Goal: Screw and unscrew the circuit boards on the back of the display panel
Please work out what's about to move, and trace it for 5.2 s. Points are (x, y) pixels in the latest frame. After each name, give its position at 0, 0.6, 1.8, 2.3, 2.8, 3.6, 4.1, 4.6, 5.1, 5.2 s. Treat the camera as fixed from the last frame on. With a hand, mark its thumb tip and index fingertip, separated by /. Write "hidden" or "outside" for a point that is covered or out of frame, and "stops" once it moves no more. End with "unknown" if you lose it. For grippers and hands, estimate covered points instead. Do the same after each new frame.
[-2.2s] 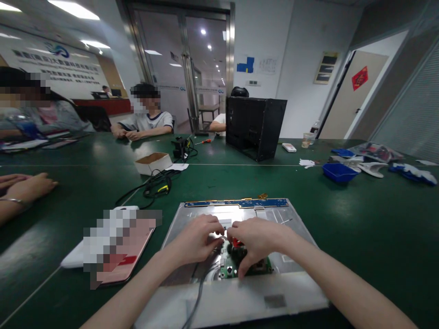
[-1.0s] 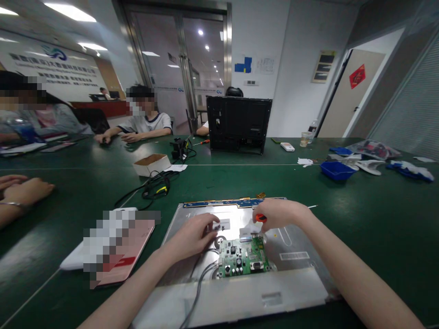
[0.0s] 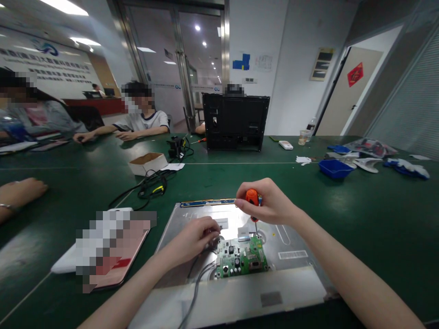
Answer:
orange-handled screwdriver: (253, 207) (241, 214) (223, 213) (225, 212) (227, 212) (227, 213) (227, 215) (224, 215) stops
left hand: (217, 233)/(219, 239) (219, 238)/(219, 241) (218, 243)/(220, 245) stops
right hand: (235, 208)/(242, 208) (221, 211)/(241, 214) (210, 212)/(222, 212) (213, 214)/(224, 213) (215, 214)/(225, 212) (217, 214)/(225, 212) (216, 218)/(225, 214) (216, 222)/(222, 213) stops

